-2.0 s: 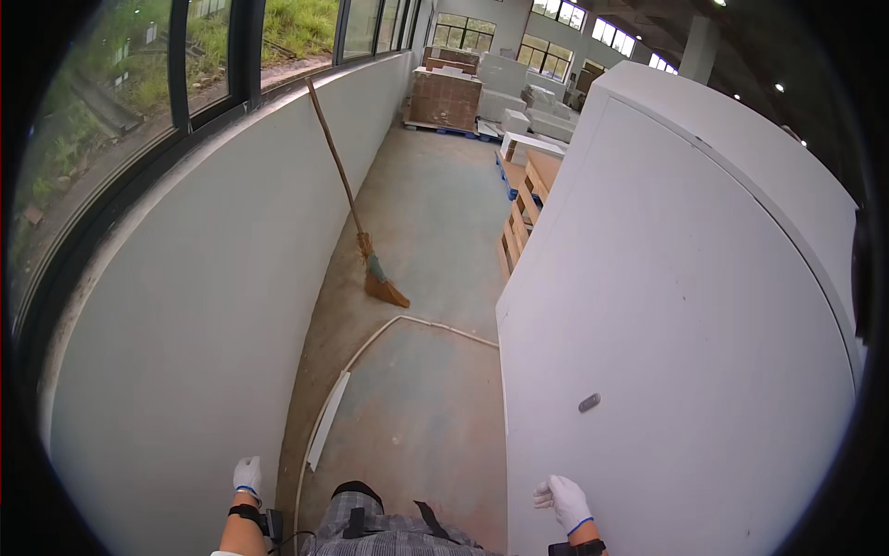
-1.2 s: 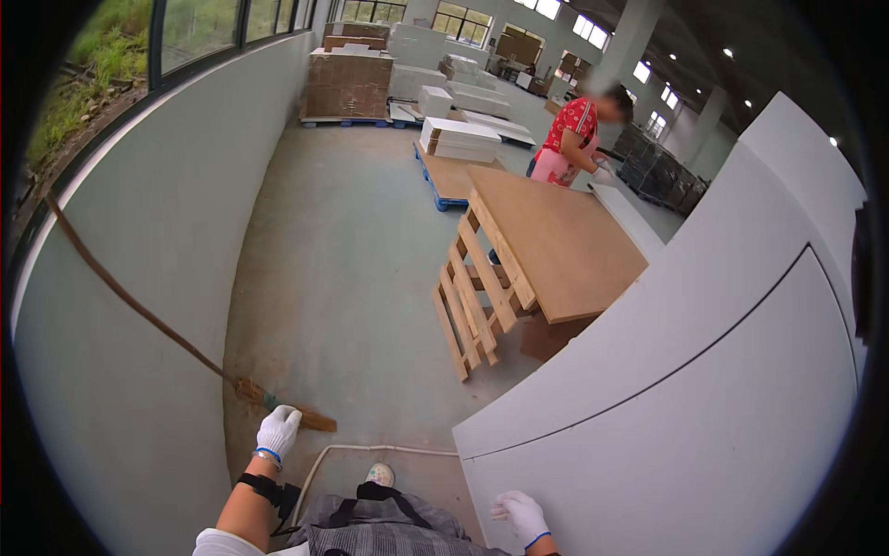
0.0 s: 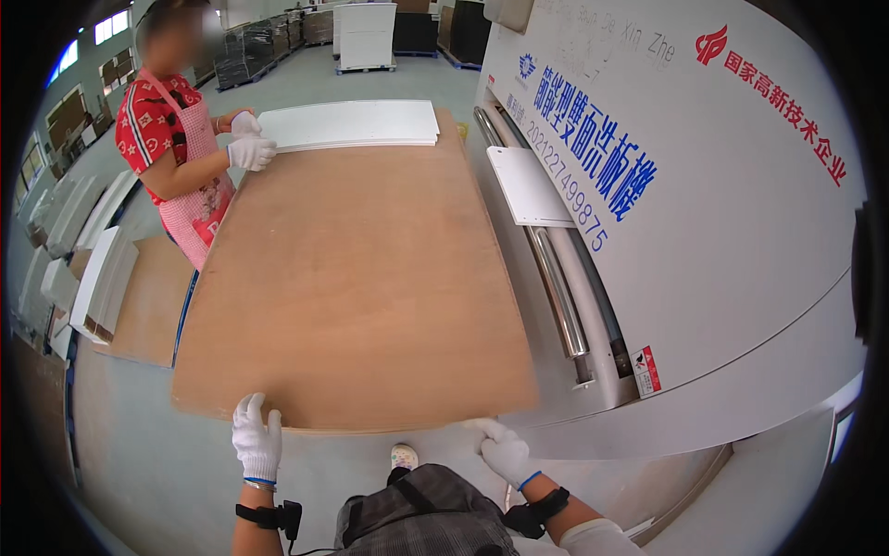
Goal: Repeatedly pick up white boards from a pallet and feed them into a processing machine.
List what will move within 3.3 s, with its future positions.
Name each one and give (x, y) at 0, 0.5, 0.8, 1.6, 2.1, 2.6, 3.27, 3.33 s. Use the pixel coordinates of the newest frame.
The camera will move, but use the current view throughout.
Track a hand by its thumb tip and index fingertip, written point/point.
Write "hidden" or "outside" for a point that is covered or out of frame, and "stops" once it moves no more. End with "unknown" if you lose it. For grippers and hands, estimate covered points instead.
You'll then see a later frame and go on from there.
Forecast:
left hand: (272, 417)/(258, 399) (243, 398)/(233, 371) (247, 402)/(239, 372) (234, 402)/(228, 370) (236, 402)/(229, 368) unknown
right hand: (488, 444)/(467, 429) (477, 409)/(483, 383) (470, 412)/(484, 384) (469, 414)/(473, 387) stops

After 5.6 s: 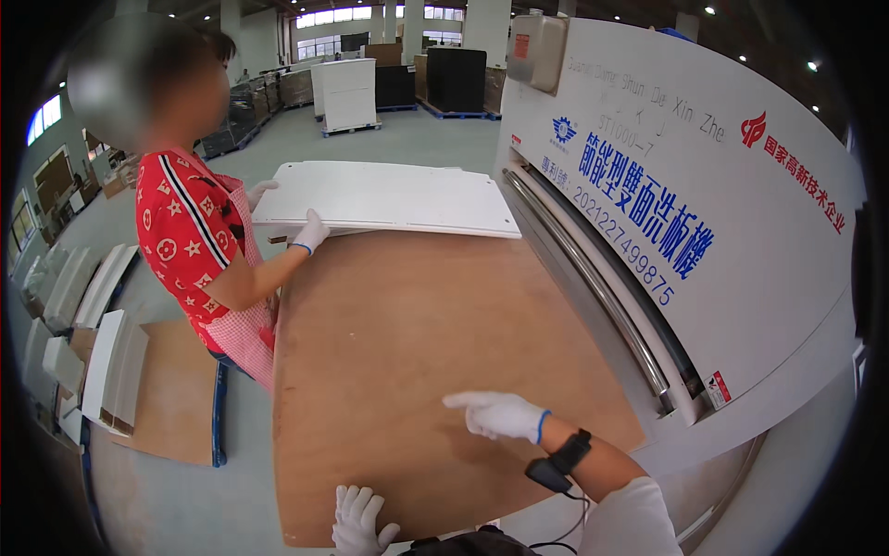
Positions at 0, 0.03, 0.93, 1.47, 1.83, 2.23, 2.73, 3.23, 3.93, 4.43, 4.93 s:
left hand: (395, 525)/(380, 500) (396, 526)/(383, 502) outside (771, 465)/(767, 464) (793, 418)/(788, 421) (805, 369)/(801, 365) (805, 321)/(803, 316) (797, 290)/(794, 285) (771, 241)/(768, 233) (743, 194)/(741, 186) (731, 181)/(728, 175)
right hand: (478, 413)/(454, 395) (488, 434)/(462, 418) outside (750, 536)/(744, 535) (777, 512)/(772, 512) (804, 431)/(800, 431) (808, 364)/(805, 365) (804, 320)/(801, 321) (774, 250)/(772, 251) (757, 220)/(754, 221) (754, 218)/(751, 219)

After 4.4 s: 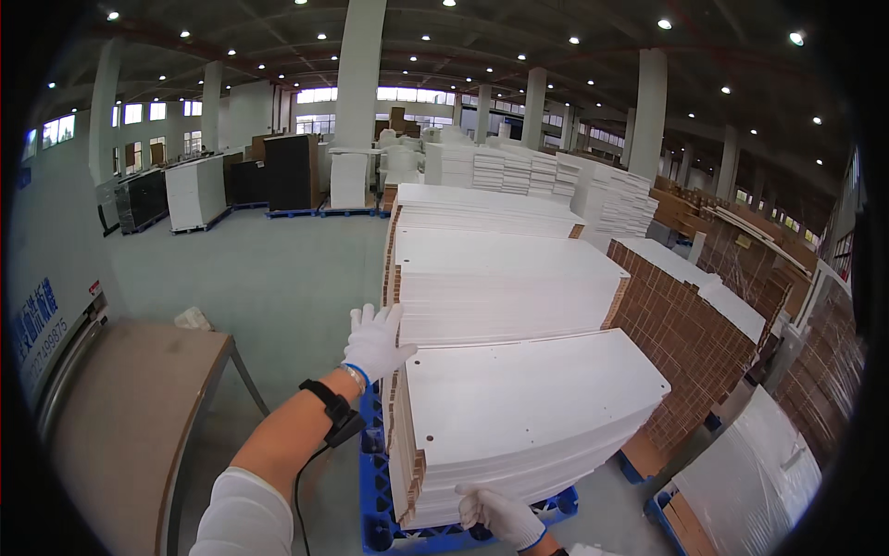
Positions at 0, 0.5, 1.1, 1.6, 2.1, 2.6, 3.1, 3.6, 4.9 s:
white drilled board: (507, 256) (512, 250) (463, 304) (398, 356) (269, 283) (89, 386) (84, 445) (84, 441) (81, 435)
left hand: (413, 347)/(399, 309) (425, 286)/(416, 266) (341, 382)/(348, 358) (238, 491)/(239, 461) (216, 513)/(206, 497) (133, 523)/(141, 522) (121, 532)/(132, 535) (120, 522)/(130, 522) unknown
right hand: (485, 493)/(464, 492) (532, 458)/(513, 459) (437, 355)/(434, 362) (401, 328)/(395, 336) (330, 275)/(316, 281) (155, 363)/(171, 379) (113, 405)/(132, 418) (117, 407)/(126, 421) (256, 412)/(252, 424)

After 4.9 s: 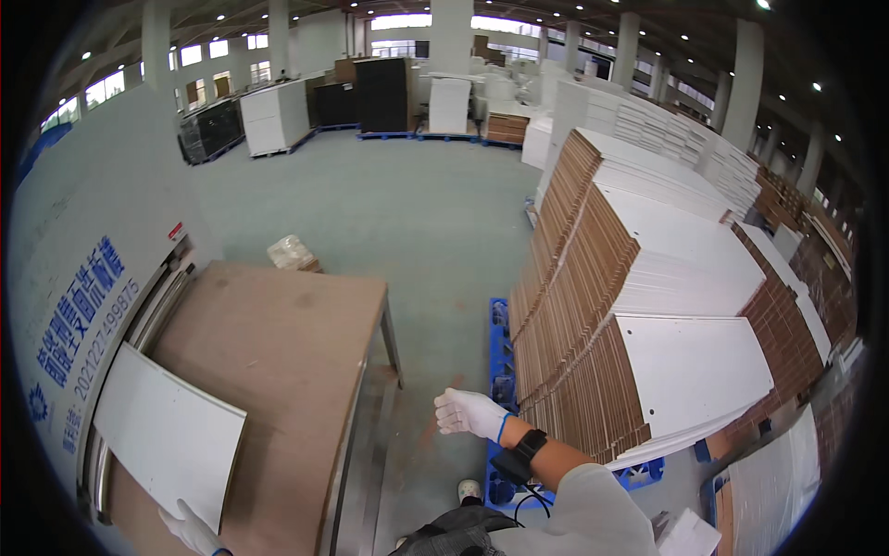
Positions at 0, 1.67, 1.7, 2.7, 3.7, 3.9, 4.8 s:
white drilled board: (164, 431) (134, 414) stops
white drilled board: (683, 247) (616, 279) (608, 278) (351, 235) (183, 509) (208, 517) (236, 521)
left hand: (178, 504)/(164, 511) (466, 365)/(485, 331) (453, 374)/(472, 338) (340, 497)/(321, 475) outside outside outside
right hand: (446, 392)/(437, 405) (584, 269)/(570, 260) (582, 265)/(568, 255) (413, 206)/(385, 214) (309, 390)/(326, 399) (332, 408)/(351, 416) (340, 422)/(358, 426)

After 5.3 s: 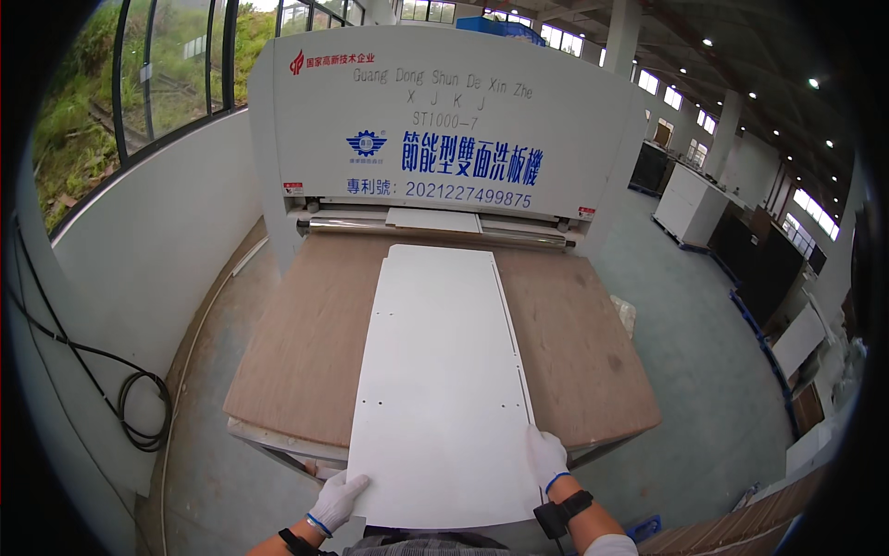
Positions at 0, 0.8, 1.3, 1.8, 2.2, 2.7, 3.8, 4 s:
white drilled board: (442, 373) (437, 340) (441, 326) (439, 312) (443, 304) (441, 306) (426, 243) (426, 243)
left hand: (365, 478)/(371, 477) (365, 420)/(371, 423) (367, 398)/(376, 404) (358, 387)/(367, 387) (358, 375)/(371, 369) (360, 371)/(372, 360) (609, 431)/(616, 404) (695, 547)/(722, 527)
right hand: (533, 427)/(530, 443) (521, 377)/(521, 397) (525, 377)/(515, 385) (532, 410)/(514, 412) (535, 400)/(514, 397) (531, 395)/(514, 392) (607, 470)/(596, 459) (615, 528)/(608, 515)

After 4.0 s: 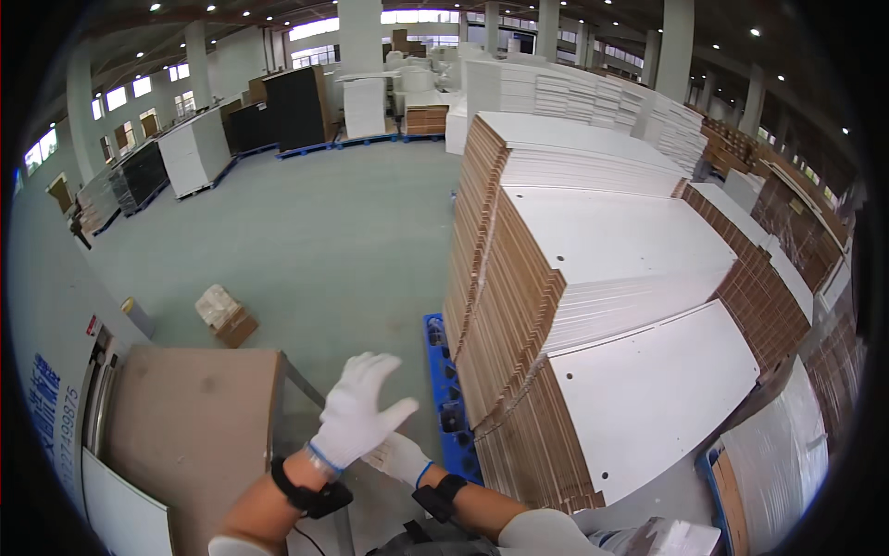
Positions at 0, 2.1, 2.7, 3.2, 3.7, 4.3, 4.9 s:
white drilled board: (622, 234) (326, 393) hidden hidden hidden hidden hidden
left hand: (406, 401)/(392, 359) (279, 535)/(268, 506) outside outside outside outside outside
right hand: (379, 430)/(361, 434) (362, 271)/(353, 290) (176, 378)/(178, 376) (160, 454)/(168, 460) (166, 461)/(178, 473) (175, 481)/(198, 489) (179, 502)/(202, 507)

